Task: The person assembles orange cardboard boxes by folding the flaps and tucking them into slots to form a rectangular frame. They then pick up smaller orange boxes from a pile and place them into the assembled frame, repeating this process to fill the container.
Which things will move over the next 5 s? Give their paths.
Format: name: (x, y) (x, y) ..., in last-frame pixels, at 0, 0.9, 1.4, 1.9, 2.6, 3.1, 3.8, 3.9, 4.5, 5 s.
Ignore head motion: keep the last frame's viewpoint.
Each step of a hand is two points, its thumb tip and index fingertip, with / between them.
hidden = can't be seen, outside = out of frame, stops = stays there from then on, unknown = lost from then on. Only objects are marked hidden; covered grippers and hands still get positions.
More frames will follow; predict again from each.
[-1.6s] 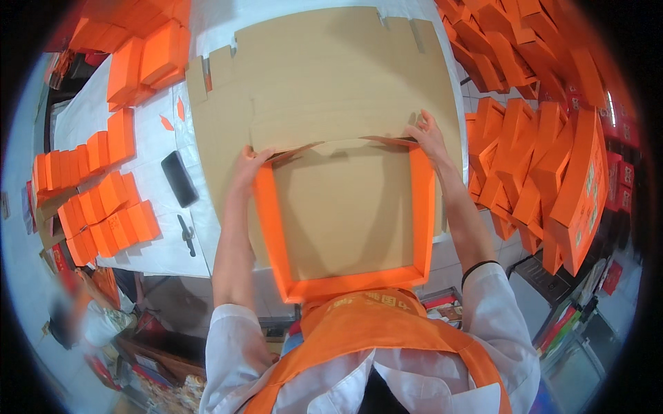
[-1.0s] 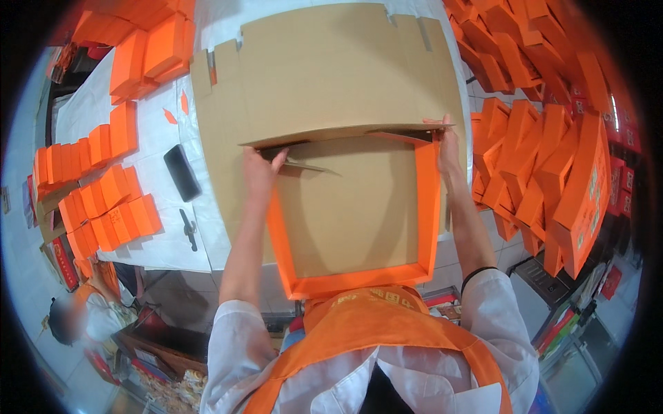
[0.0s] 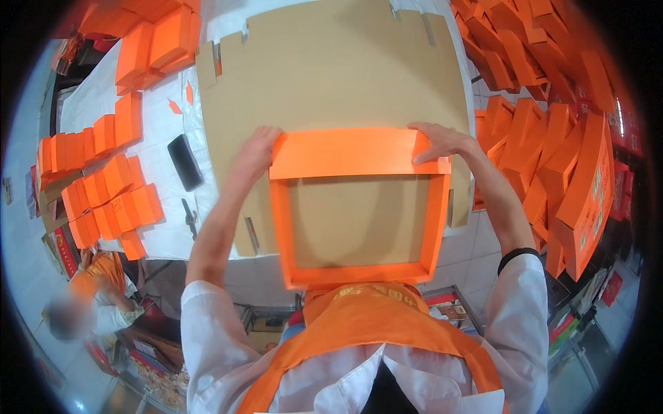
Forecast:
large orange cardboard tray: (359, 210) (359, 210) (359, 208) (357, 208) (341, 187) (311, 163) (293, 167) stops
small orange box with pale print: (125, 212) (125, 212) (125, 212) (125, 212) (125, 212) (125, 212) (125, 212) (125, 212) (137, 221) (151, 216)
small orange box with pale print: (107, 220) (107, 220) (107, 220) (107, 220) (107, 220) (107, 220) (107, 220) (107, 220) (114, 223) (120, 219)
left hand: (277, 146)/(279, 135) (306, 146)/(298, 134) (348, 143)/(345, 130) (298, 140)/(300, 136) (283, 244)/(275, 231) (254, 244)/(245, 234) (136, 224)/(145, 224) (131, 225)/(140, 222) (119, 233)/(128, 225) (120, 239)/(126, 226)
right hand: (418, 163)/(413, 126) (418, 150)/(417, 131) (407, 141)/(407, 130) (408, 140)/(404, 132) (419, 232)/(423, 218) (403, 218)/(410, 202) (174, 188)/(177, 174) (151, 193)/(152, 178) (141, 214)/(146, 202) (163, 217)/(172, 209)

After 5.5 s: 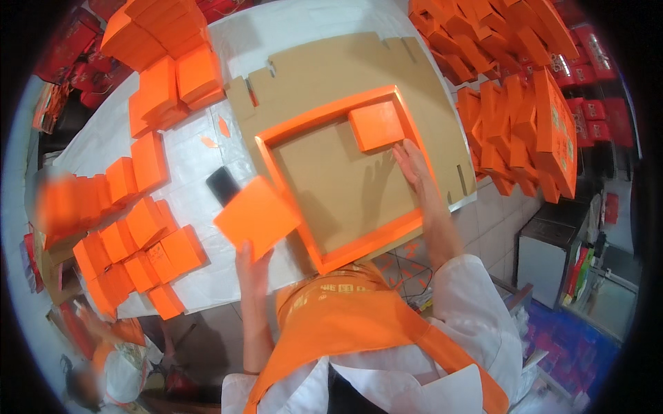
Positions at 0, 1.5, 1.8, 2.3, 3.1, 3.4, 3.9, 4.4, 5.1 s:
small orange box with pale print: (257, 217) (296, 152) stops
small orange box with silver lettering: (183, 249) (183, 249) (183, 249) (183, 249) (184, 255) (222, 224) (401, 190) (408, 191) (409, 191)
left hand: (242, 242)/(247, 231) (315, 244)/(294, 228) (319, 245)/(305, 237) (259, 254)/(243, 249) (202, 268)/(190, 263) (232, 242)/(227, 243) (327, 242)/(338, 225) (328, 253)/(330, 245) (174, 272)/(172, 275)
right hand: (405, 142)/(400, 139) (325, 169)/(325, 175) (374, 144)/(377, 145) (320, 168)/(325, 154) (204, 242)/(203, 220) (275, 213)/(249, 212) (396, 204)/(391, 204) (388, 194)/(387, 180) (183, 257)/(177, 243)

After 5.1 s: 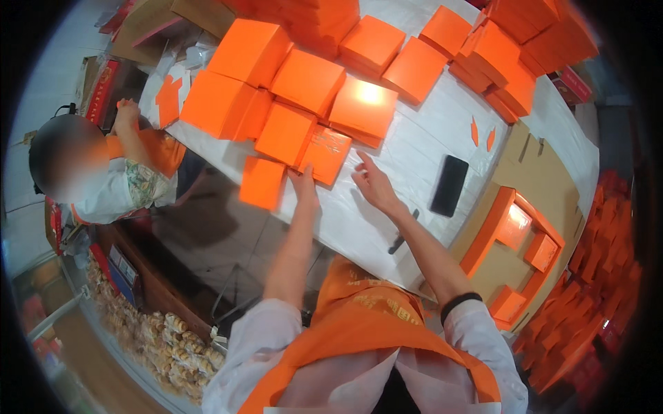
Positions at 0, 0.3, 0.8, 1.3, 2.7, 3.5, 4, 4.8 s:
small orange box with dark calligraphy: (325, 155) (323, 164) (413, 234) (474, 293) hidden hidden (473, 292) (473, 292)
small orange box with landscape picture: hidden hidden hidden hidden outside outside (428, 172) (522, 278)
small orange box with landscape picture: hidden hidden hidden hidden outside (198, 5) (393, 112) (483, 263)
left hand: (309, 164)/(295, 159) (315, 178)/(303, 173) (384, 223)/(377, 205) (461, 282)/(469, 276) outside (175, 2)/(178, 7) (369, 168)/(355, 121) (471, 257)/(470, 243)
right hand: (357, 175)/(362, 156) (348, 164)/(356, 151) (421, 238)/(429, 225) (469, 297)/(472, 291) outside outside (445, 166)/(445, 138) (522, 287)/(516, 286)

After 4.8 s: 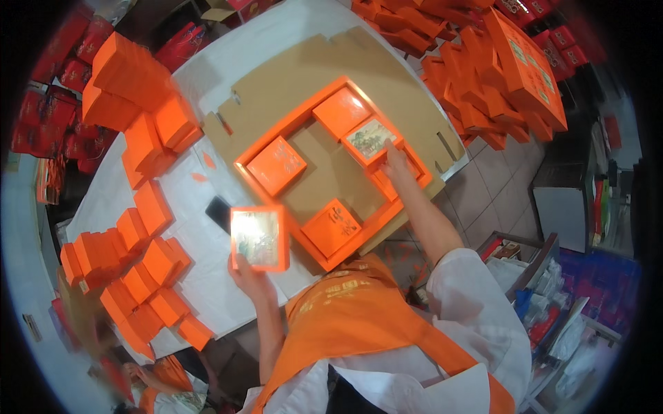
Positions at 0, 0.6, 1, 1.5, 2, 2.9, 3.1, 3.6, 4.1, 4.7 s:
small orange box with landscape picture: (258, 239) (283, 236) (304, 205) (301, 195) stops
long orange box: hidden hidden hidden hidden hidden (136, 146) (136, 146) (137, 147) (184, 208) (267, 227)
long orange box with picture and calligraphy: hidden hidden hidden hidden hidden hidden hidden (158, 163) (211, 203) (296, 201)
left hand: (238, 256)/(237, 246) (260, 252)/(254, 247) (277, 212)/(268, 207) (294, 235)/(287, 232) (304, 227)/(289, 220) (262, 223)/(253, 221) (178, 197)/(171, 200) (133, 169)/(148, 167) (194, 228)/(201, 222) (279, 236)/(256, 224)
right hand: (384, 140)/(388, 145) (379, 145)/(387, 139) (326, 201)/(325, 191) (320, 195)/(328, 182) (320, 195)/(327, 174) (312, 179)/(318, 163) (246, 166)/(250, 149) (150, 151)/(157, 140) (215, 209)/(209, 192) (318, 216)/(304, 188)

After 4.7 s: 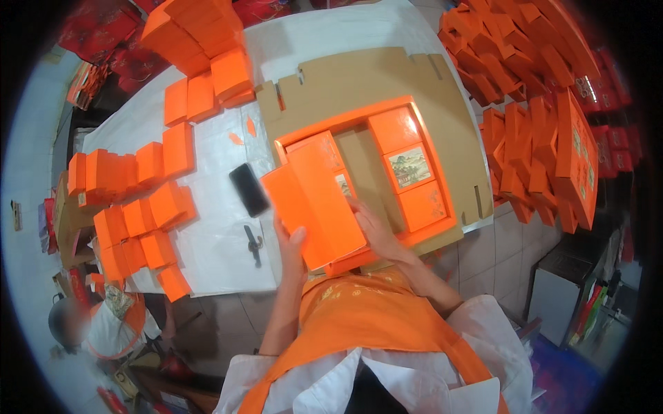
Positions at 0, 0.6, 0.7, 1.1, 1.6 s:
long orange box: (295, 217) (318, 217) (318, 220) stops
long orange box with picture and calligraphy: (330, 202) (369, 168) (369, 156) (364, 152) (415, 193)
left hand: (301, 229)/(282, 207) (323, 224)/(295, 215) (322, 228)/(296, 219) (326, 230)/(301, 218) (325, 229)/(301, 216)
right hand: (348, 225)/(343, 193) (391, 195)/(398, 177) (389, 182)/(398, 165) (386, 168)/(387, 159) (426, 166)/(410, 142)

